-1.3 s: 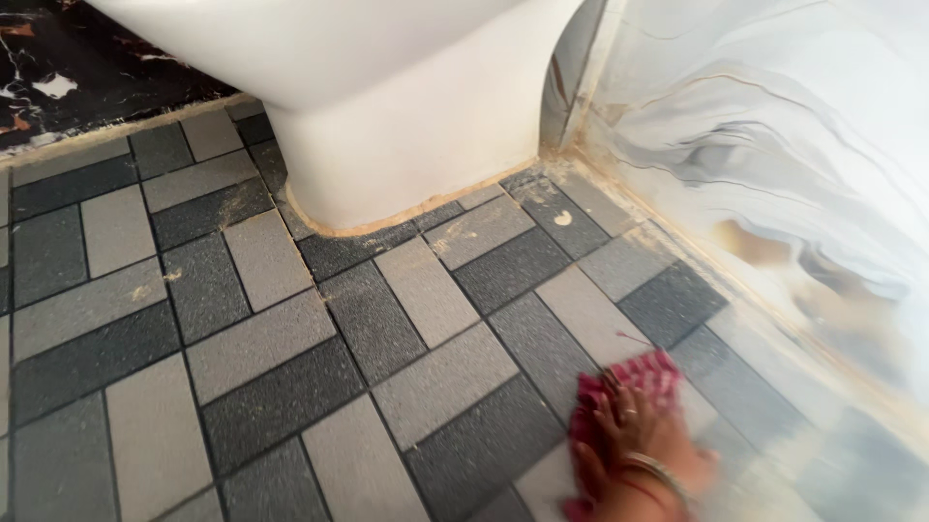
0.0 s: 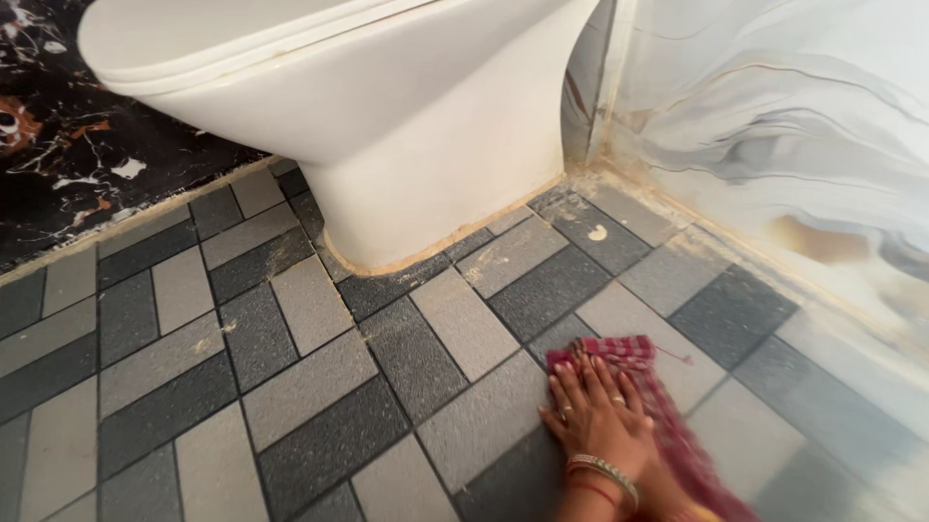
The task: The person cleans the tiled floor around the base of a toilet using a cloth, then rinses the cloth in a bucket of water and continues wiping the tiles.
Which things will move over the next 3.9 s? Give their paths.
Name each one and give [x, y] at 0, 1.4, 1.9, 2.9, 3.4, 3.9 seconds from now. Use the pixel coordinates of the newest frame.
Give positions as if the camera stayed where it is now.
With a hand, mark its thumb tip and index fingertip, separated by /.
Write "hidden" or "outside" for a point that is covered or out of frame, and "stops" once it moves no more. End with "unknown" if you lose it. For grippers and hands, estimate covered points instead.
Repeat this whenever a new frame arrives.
red checkered cloth: [639, 406] [590, 334] [592, 347] [784, 486] outside [828, 488]
left hand: [652, 416]/[581, 358] [508, 261]/[451, 237] [531, 267]/[475, 247] outside/[762, 436] outside/[752, 475] [720, 458]/[651, 393]
right hand: [575, 424]/[564, 386] [537, 345]/[556, 302] [538, 345]/[554, 304] [719, 495]/[740, 449] outside/[785, 511] [751, 424]/[808, 402]

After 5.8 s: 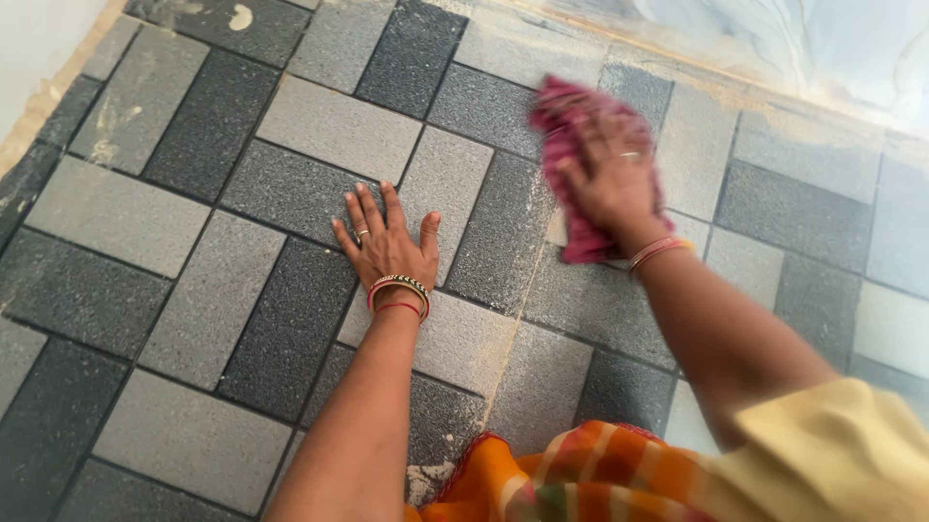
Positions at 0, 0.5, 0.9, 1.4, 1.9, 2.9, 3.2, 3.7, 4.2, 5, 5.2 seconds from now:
red checkered cloth: [595, 167] [505, 216] [599, 158] [459, 210] [451, 152] [479, 48] [465, 69] [196, 114] [101, 275] [479, 222] [421, 265]
left hand: [438, 211]/[382, 183] [438, 214]/[387, 184] [441, 215]/[391, 186] [437, 212]/[369, 179] [475, 105]/[405, 81] [550, 37]/outside [501, 48]/[471, 2] [209, 81]/[139, 81] [112, 239]/[27, 267] [536, 268]/[511, 203] [443, 271]/[393, 223]
right hand: [560, 163]/[584, 116] [442, 242]/[439, 187] [546, 139]/[582, 95] [500, 176]/[483, 151] [553, 108]/[568, 67] [564, 102]/[589, 59] [576, 102]/[596, 70] [578, 102]/[595, 74] [577, 102]/[591, 74] [556, 224]/[576, 181] [554, 242]/[574, 197]

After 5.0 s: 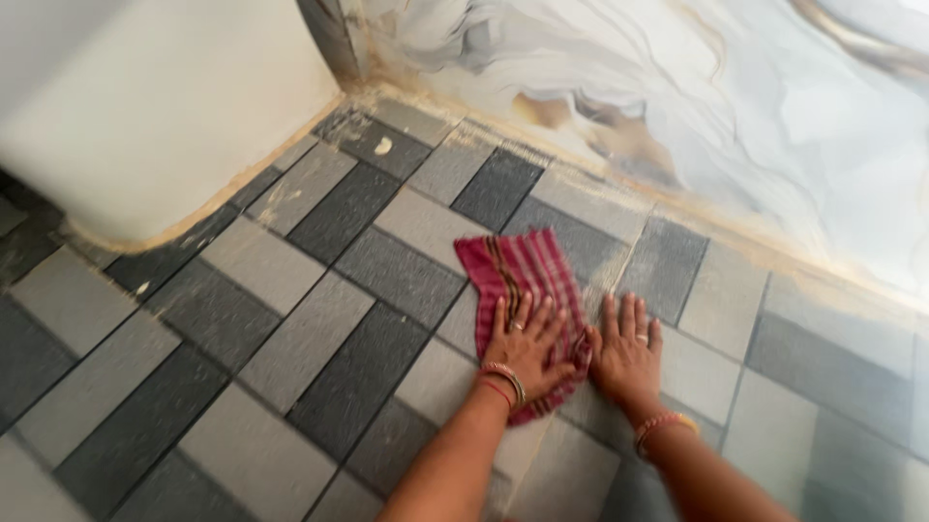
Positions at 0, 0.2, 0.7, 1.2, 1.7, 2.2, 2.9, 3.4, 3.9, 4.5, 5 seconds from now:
red checkered cloth: [525, 312] [471, 337] [237, 454] [506, 438] [403, 375] [507, 325] [597, 342] [774, 363] [559, 287] [744, 310] [593, 278]
left hand: [569, 360]/[554, 301] [488, 347]/[456, 298] [284, 413]/[208, 434] [584, 501]/[547, 420] [445, 365]/[401, 313] [587, 343]/[544, 293] [565, 339]/[536, 302] [569, 354]/[532, 309] [559, 360]/[519, 310] [552, 353]/[521, 311] [582, 312]/[545, 265]
right hand: [591, 327]/[613, 294] [588, 342]/[609, 307] [582, 351]/[604, 321] [587, 359]/[595, 327] [651, 365]/[688, 336] [665, 370]/[696, 349] [600, 360]/[613, 324] [752, 333]/[795, 321] [520, 301]/[528, 258] [714, 288]/[751, 270] [564, 283]/[564, 244]

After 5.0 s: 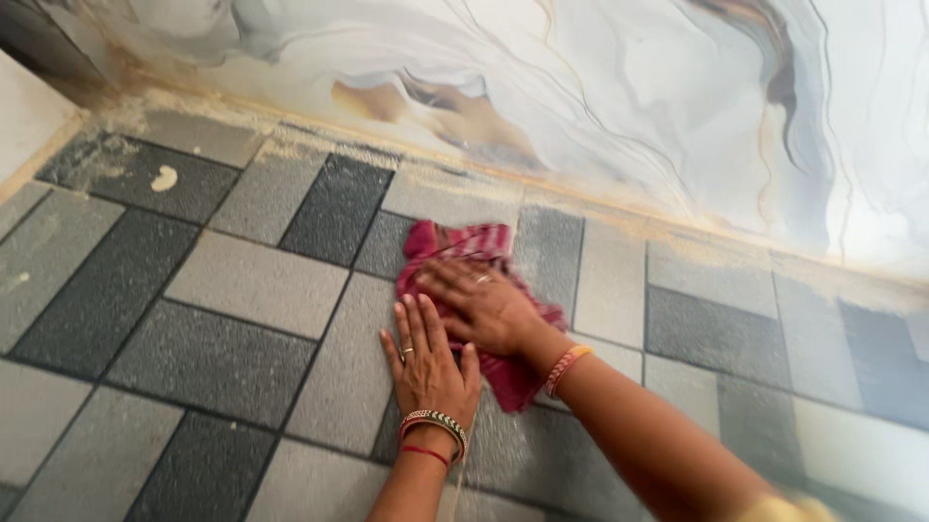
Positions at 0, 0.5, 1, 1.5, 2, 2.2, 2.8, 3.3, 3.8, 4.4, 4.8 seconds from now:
red checkered cloth: [476, 297] [409, 237] [416, 204] [660, 265] [691, 305] [552, 330] [597, 366] outside [489, 423] [323, 490] outside
left hand: [472, 345]/[417, 299] [490, 322]/[412, 286] [489, 316]/[418, 278] [486, 325]/[424, 286] [501, 340]/[440, 287] [507, 356]/[450, 301] [398, 426]/[396, 376] [307, 424]/[354, 372] [315, 408]/[378, 367] [372, 423]/[414, 392] [356, 446]/[399, 405]
right hand: [445, 312]/[436, 264] [365, 276]/[345, 242] [389, 210]/[390, 171] [643, 248]/[668, 218] [628, 284]/[663, 256] [491, 344]/[507, 292] [535, 382]/[563, 328] outside [465, 437]/[465, 371] outside outside

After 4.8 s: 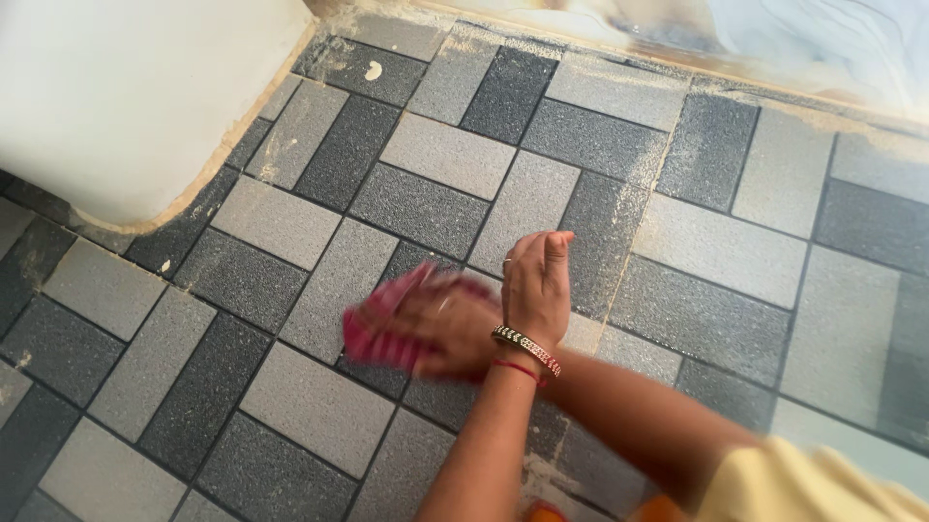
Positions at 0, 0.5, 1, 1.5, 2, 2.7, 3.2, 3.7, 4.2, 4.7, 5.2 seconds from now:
red checkered cloth: [418, 319] [658, 194] [575, 249] [584, 243] [583, 242] [585, 242] [583, 241] [584, 240] [563, 240] [366, 374] [579, 202]
left hand: [557, 238]/[572, 239] [549, 251]/[555, 245] [479, 304]/[464, 263] [465, 297]/[477, 232] [463, 260]/[482, 227] [449, 276]/[488, 232] [470, 310]/[474, 191] [470, 307]/[475, 188] [478, 287]/[461, 198] [564, 208]/[542, 178] [542, 224]/[520, 202]
right hand: [420, 371]/[390, 316] [608, 181]/[649, 151] [542, 243]/[548, 200] [558, 236]/[570, 193] [557, 235]/[569, 192] [556, 234]/[570, 193] [558, 236]/[570, 192] [557, 233]/[569, 189] [510, 242]/[528, 196] [435, 408]/[404, 364] [546, 215]/[564, 170]

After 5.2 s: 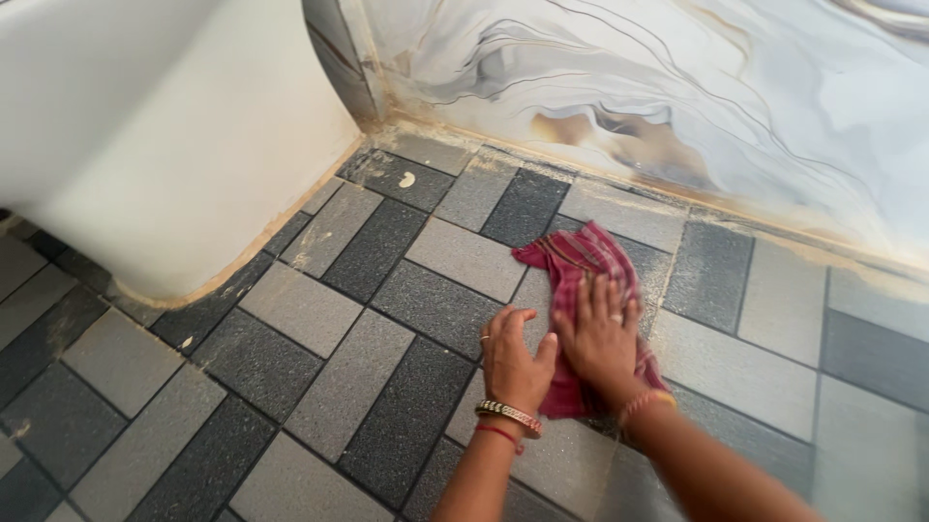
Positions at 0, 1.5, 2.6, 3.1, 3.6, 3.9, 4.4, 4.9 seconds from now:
red checkered cloth: [588, 312] [485, 413] [736, 429] outside [809, 512] outside outside [640, 441]
left hand: [553, 334]/[533, 311] [542, 439]/[502, 375] [815, 512]/[812, 435] outside [753, 504]/[758, 500] [794, 496]/[774, 475] outside [811, 501]/[762, 420]
right hand: [556, 321]/[574, 281] [551, 348]/[556, 310] [821, 459]/[820, 433] [792, 505]/[794, 465] [769, 505]/[801, 471] outside/[555, 506] outside [623, 462]/[627, 401]

